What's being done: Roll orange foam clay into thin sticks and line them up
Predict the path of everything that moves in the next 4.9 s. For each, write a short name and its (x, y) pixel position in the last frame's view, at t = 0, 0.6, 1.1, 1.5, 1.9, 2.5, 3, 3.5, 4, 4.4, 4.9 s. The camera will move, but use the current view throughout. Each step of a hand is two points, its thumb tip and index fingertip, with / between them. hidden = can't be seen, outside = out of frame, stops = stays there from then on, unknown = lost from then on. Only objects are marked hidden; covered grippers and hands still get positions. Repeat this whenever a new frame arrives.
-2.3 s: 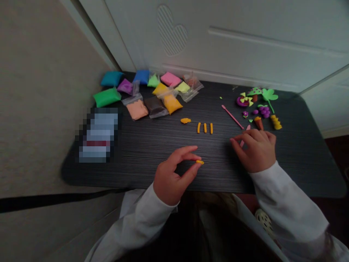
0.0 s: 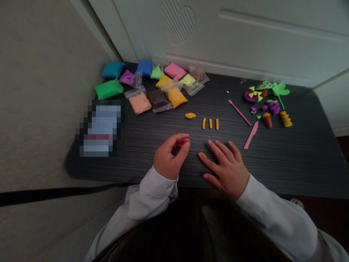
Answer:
left hand: (189, 146)/(189, 136) (189, 145)/(189, 136) (188, 144)/(188, 136) (181, 139)/(181, 135) (178, 138)/(178, 134) stops

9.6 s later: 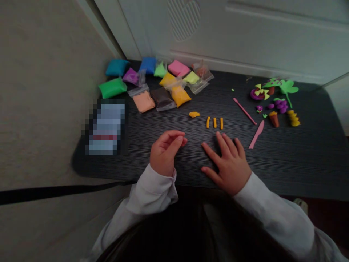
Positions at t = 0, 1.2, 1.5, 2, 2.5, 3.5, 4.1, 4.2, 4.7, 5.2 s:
orange clay stick: hidden (206, 145) (206, 145) (207, 145) (201, 150) (215, 141) (220, 158) (219, 161) (215, 170) (215, 169)
left hand: (182, 138)/(182, 135) (182, 138)/(183, 134) (182, 138)/(183, 135) (182, 138)/(182, 135) (182, 138)/(182, 135) (182, 138)/(182, 135) (212, 164)/(217, 154) (215, 169)/(222, 160) (218, 170)/(217, 167) (218, 168)/(217, 166)
right hand: (203, 169)/(203, 145) (207, 160)/(211, 137) (211, 153)/(214, 141) (206, 162)/(207, 141) (202, 169)/(200, 146) (214, 146)/(219, 141) (225, 164)/(222, 162) (223, 168)/(220, 166) (223, 189)/(226, 160) (218, 183)/(218, 158)

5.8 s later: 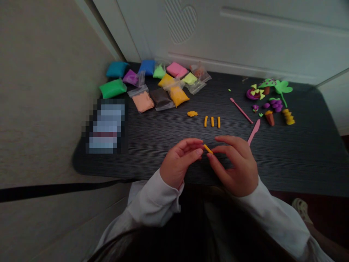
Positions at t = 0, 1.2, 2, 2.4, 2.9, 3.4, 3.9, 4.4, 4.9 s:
orange clay stick: (208, 149) hidden (205, 146) (207, 145) (199, 148) (200, 148) (204, 144) (205, 143) (197, 149)
left hand: (201, 150)/(200, 143) (180, 138)/(182, 134) stops
right hand: (212, 157)/(213, 152) (198, 170)/(200, 147) (201, 164)/(209, 139) (198, 164)/(203, 141) (197, 168)/(199, 143) (199, 165)/(200, 142) (200, 164)/(202, 141) (198, 163)/(201, 141) (197, 167)/(197, 145)

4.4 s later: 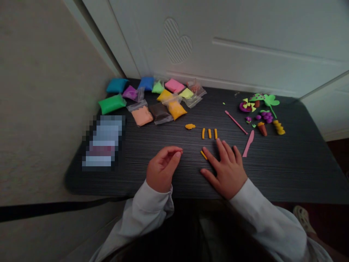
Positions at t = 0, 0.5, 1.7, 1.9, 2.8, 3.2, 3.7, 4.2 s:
orange clay stick: (204, 155) (196, 162) hidden hidden hidden hidden (197, 159) (195, 159)

